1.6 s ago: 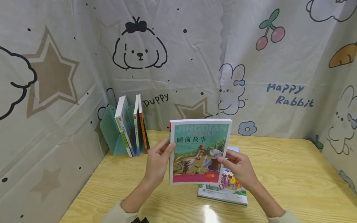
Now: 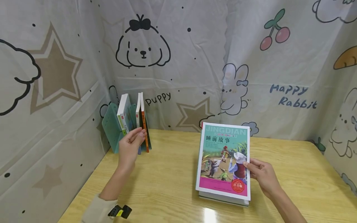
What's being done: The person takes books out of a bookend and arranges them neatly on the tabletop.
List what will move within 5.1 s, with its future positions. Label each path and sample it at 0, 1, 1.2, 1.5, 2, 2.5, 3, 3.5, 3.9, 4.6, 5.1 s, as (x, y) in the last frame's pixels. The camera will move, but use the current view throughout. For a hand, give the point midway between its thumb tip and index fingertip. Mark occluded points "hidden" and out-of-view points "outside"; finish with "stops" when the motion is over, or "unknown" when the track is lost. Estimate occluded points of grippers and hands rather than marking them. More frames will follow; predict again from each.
teal and pink storybook: (224, 160) (226, 166) (226, 168) (225, 169) stops
white and green JINGDIAN book: (123, 121) (123, 121) (123, 121) (123, 121) (123, 121) (123, 121) (125, 123) (125, 124) (122, 124) (118, 125) (114, 124)
left hand: (140, 130) (127, 129) (127, 130) (126, 128) (124, 126) (118, 124) (120, 122) (122, 124) (121, 129) (113, 130) (104, 129)
right hand: (238, 157) (238, 163) (238, 164) (236, 165) (235, 166) (236, 167) (236, 170) (237, 170) (238, 168) (237, 162) (237, 160)

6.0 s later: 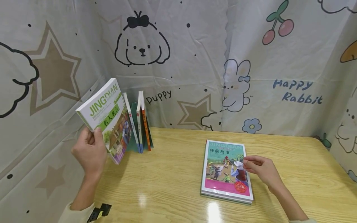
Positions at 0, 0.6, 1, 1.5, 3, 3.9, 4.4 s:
white and green JINGDIAN book: (109, 122) (118, 122) (132, 123) (159, 132) (203, 149) (214, 150) (221, 153)
left hand: (97, 125) (98, 123) (111, 123) (137, 131) (177, 142) (175, 140) (168, 138)
right hand: (238, 158) (238, 158) (238, 156) (230, 153) (218, 154) (234, 160) (235, 155)

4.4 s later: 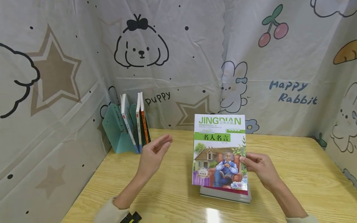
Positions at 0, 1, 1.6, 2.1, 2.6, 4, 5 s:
white and green JINGDIAN book: (220, 152) (227, 160) (224, 162) (222, 161) (223, 166) stops
left hand: (167, 138) (159, 135) (154, 134) (151, 133) (140, 129) (128, 127) (117, 131)
right hand: (233, 155) (239, 162) (238, 165) (237, 166) (236, 167) (239, 169) (240, 153)

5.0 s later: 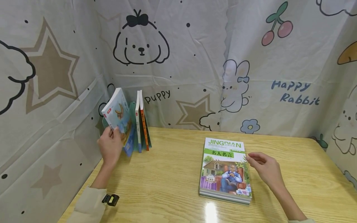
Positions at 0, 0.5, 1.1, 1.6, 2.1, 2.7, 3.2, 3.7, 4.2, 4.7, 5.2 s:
blue book with bird cover: (120, 122) (121, 120) (120, 119) (123, 121) (141, 124) (178, 136) (196, 145) (204, 149) (205, 150) (216, 153) (224, 157)
left hand: (116, 130) (113, 128) (110, 124) (106, 126) (122, 132) (155, 141) (170, 145) (177, 146) (177, 145) (166, 139) (160, 136)
right hand: (241, 154) (241, 153) (239, 154) (239, 154) (238, 153) (227, 154) (218, 151) (219, 154) (222, 155) (231, 156) (239, 157)

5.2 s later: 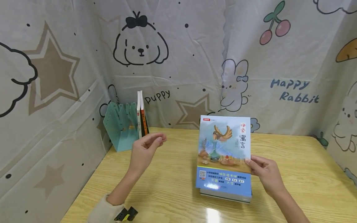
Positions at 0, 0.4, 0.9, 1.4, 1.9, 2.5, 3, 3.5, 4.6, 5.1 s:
blue book with bird cover: (224, 155) (227, 160) (228, 164) (226, 164) stops
blue book with tree cover: (139, 121) (139, 121) (139, 121) (139, 121) (139, 121) (139, 121) (139, 121) (138, 122) (131, 121) (127, 120)
left hand: (160, 136) (157, 135) (156, 135) (154, 135) (152, 136) (139, 124) (136, 123) (139, 126) (127, 128) (121, 125)
right hand: (239, 156) (241, 159) (240, 160) (238, 161) (236, 163) (238, 165) (238, 166) (241, 165) (240, 158) (239, 156)

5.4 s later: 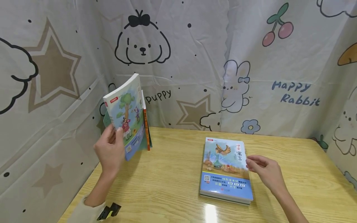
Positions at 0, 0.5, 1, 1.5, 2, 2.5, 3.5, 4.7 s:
blue book with tree cover: (127, 118) (143, 118) (176, 130) (195, 139) (206, 146) (213, 149) (228, 158) (227, 164)
left hand: (118, 125) (124, 126) (151, 133) (168, 139) (178, 145) (181, 142) (171, 141) (167, 140)
right hand: (240, 156) (241, 155) (235, 153) (221, 153) (219, 154) (227, 155) (240, 161) (239, 166)

